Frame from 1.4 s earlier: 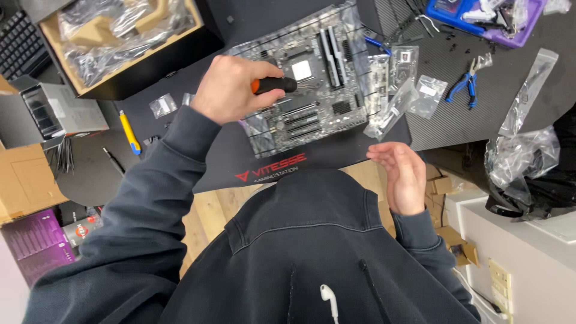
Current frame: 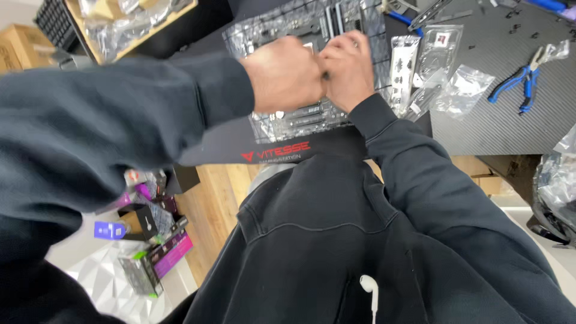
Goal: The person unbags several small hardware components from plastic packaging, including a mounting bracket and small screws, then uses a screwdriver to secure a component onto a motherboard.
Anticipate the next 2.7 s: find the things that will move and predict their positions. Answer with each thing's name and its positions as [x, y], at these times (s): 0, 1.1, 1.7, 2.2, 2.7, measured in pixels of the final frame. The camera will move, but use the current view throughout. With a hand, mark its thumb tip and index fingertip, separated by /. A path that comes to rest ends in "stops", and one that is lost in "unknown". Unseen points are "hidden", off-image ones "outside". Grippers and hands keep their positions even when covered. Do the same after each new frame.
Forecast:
black and orange screwdriver: [323, 76] hidden hidden hidden [187, 97]
motherboard with anti-static bag: [308, 72] [308, 72] [308, 72] [308, 72] [294, 75]
left hand: [305, 78]/[300, 78] [306, 82]/[307, 81] [316, 85]/[311, 89] [307, 73]/[304, 71] [186, 116]/[184, 106]
right hand: [327, 72]/[323, 75] [317, 71]/[316, 69] [344, 88]/[346, 95] [368, 111]/[356, 120] [301, 137]/[301, 140]

